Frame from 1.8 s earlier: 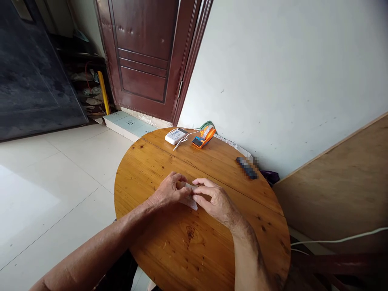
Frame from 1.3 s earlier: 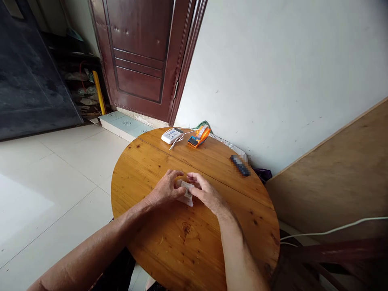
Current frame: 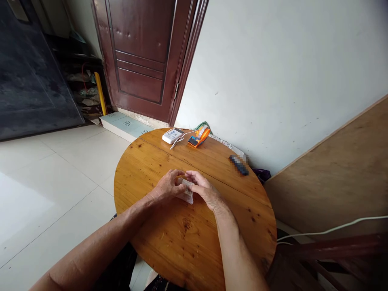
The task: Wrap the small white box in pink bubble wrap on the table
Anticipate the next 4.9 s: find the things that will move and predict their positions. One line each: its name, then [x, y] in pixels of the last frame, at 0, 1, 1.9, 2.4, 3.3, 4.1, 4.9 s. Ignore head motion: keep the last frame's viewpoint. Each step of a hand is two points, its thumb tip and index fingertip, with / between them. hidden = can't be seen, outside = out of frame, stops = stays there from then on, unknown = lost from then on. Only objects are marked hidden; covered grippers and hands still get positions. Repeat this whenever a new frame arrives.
pink bubble wrap sheet: [187, 192] [184, 190] [186, 190] [190, 188] [196, 186] [191, 187] [187, 200]
small white box: [187, 191] [185, 189] [184, 194] [186, 194] [190, 194] [190, 194] [197, 192]
left hand: [184, 187]/[184, 176] [169, 164]/[168, 166] [184, 179]/[184, 175] [189, 183]/[189, 179] [175, 179]/[178, 178] [180, 169]/[183, 171] [180, 200]/[188, 181]
right hand: [187, 187]/[186, 174] [206, 173]/[202, 174] [193, 174]/[194, 178] [210, 159]/[209, 161] [211, 183]/[209, 182] [203, 191]/[197, 187] [195, 196]/[197, 182]

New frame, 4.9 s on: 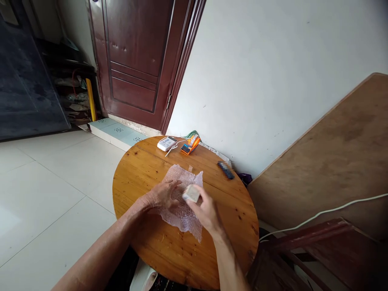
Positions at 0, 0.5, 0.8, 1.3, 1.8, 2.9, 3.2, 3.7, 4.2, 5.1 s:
pink bubble wrap sheet: [182, 202] [182, 193] [182, 191] [183, 198] [185, 191] [184, 199] stops
small white box: [192, 194] [228, 206] [229, 206] [229, 206] [229, 206] [229, 206] [227, 205] [200, 185] [194, 189] [186, 191]
left hand: [177, 202]/[184, 184] [184, 209]/[186, 196] [184, 199]/[183, 191] [187, 206]/[181, 195] [182, 198]/[172, 189] [200, 221]/[194, 195] [201, 221]/[194, 195] [201, 221]/[195, 193] [178, 209]/[178, 183] [179, 211]/[177, 183]
right hand: [190, 198]/[192, 184] [227, 202]/[233, 193] [173, 197]/[164, 193] [192, 195]/[191, 185] [195, 190]/[197, 179] [209, 190]/[205, 182] [223, 205]/[229, 195] [197, 182]/[196, 181] [190, 191]/[192, 180] [186, 197]/[185, 181]

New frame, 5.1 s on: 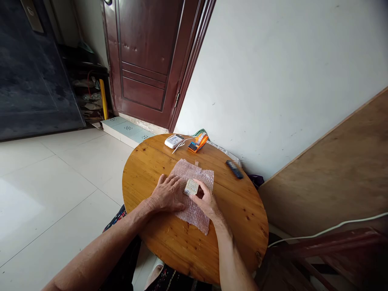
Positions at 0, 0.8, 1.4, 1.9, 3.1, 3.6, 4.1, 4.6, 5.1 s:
pink bubble wrap sheet: [191, 195] [192, 195] [197, 183] [196, 181] [194, 184] [194, 183] [193, 181] [188, 178] [187, 178]
left hand: [184, 208]/[184, 181] [171, 208]/[174, 209] [183, 179]/[185, 180] [185, 184]/[186, 182] [184, 185]/[185, 186] [184, 185]/[186, 185] [186, 182]/[182, 183] [171, 178]/[167, 175] [179, 179]/[177, 180]
right hand: [192, 195]/[191, 180] [190, 195]/[191, 179] [210, 187]/[204, 176] [201, 190]/[202, 192] [200, 190]/[203, 194] [209, 187]/[207, 184] [191, 189]/[188, 188] [185, 191]/[184, 185] [184, 190]/[184, 187]

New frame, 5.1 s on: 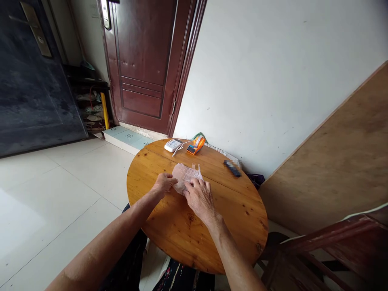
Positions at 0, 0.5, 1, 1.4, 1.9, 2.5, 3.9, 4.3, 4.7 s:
pink bubble wrap sheet: [187, 178] [193, 178] [199, 186] [198, 186] [195, 181] stops
left hand: [179, 180]/[177, 181] [188, 189]/[193, 193] [189, 192]/[191, 194] [191, 192]/[193, 194] [195, 193]/[194, 196] [192, 191]/[193, 182] [190, 194]/[198, 188] [189, 194]/[197, 189] [190, 194]/[199, 185]
right hand: [185, 190]/[185, 187] [196, 193]/[191, 181] [206, 191]/[211, 186] [203, 194]/[205, 186] [196, 180]/[199, 177] [195, 192]/[196, 177] [201, 183]/[198, 173] [199, 178]/[200, 176] [194, 175]/[195, 176]

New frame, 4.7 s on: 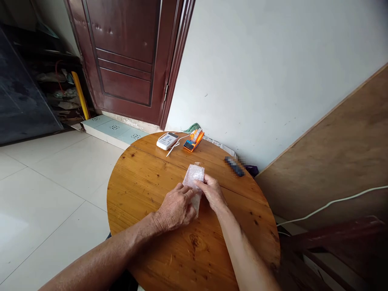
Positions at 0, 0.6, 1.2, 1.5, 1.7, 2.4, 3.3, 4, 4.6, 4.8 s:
pink bubble wrap sheet: [194, 184] [193, 200] [194, 201] [193, 200] [192, 199] [191, 198] [191, 201] [188, 196] [190, 194] [191, 194]
small white box: hidden hidden hidden [193, 206] [191, 204] [191, 203] [191, 203] [188, 197] [190, 194] [191, 194]
left hand: [190, 207]/[200, 194] [192, 206]/[189, 183] [189, 208]/[194, 196] [193, 204]/[192, 192] [193, 198]/[188, 185] [191, 194]/[186, 193] [189, 200]/[188, 181] [186, 189]/[185, 176] [187, 200]/[188, 194] [187, 199]/[188, 194]
right hand: [194, 180]/[195, 180] [198, 204]/[193, 201] [194, 206]/[193, 196] [196, 197]/[192, 196] [195, 193]/[194, 195] [199, 186]/[194, 192] [193, 182]/[191, 187] [192, 183]/[188, 186] [195, 180]/[190, 185] [195, 180]/[190, 185]

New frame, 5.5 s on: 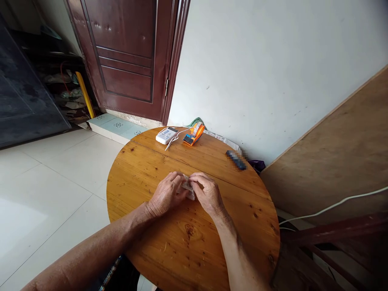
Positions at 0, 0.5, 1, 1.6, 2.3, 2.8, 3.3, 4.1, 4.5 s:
left hand: [185, 189]/[187, 183] [184, 189]/[188, 183] [186, 189]/[186, 185] [185, 188]/[186, 184] [186, 191]/[186, 185] [182, 192]/[186, 186] [173, 181]/[178, 179] [179, 181]/[179, 177] [186, 190]/[184, 171]
right hand: [192, 180]/[187, 182] [191, 185]/[187, 187] [199, 181]/[196, 184] [192, 184]/[187, 184] [201, 181]/[197, 183] [197, 184]/[193, 188] [205, 179]/[202, 179] [197, 176]/[197, 175] [187, 170]/[190, 178]

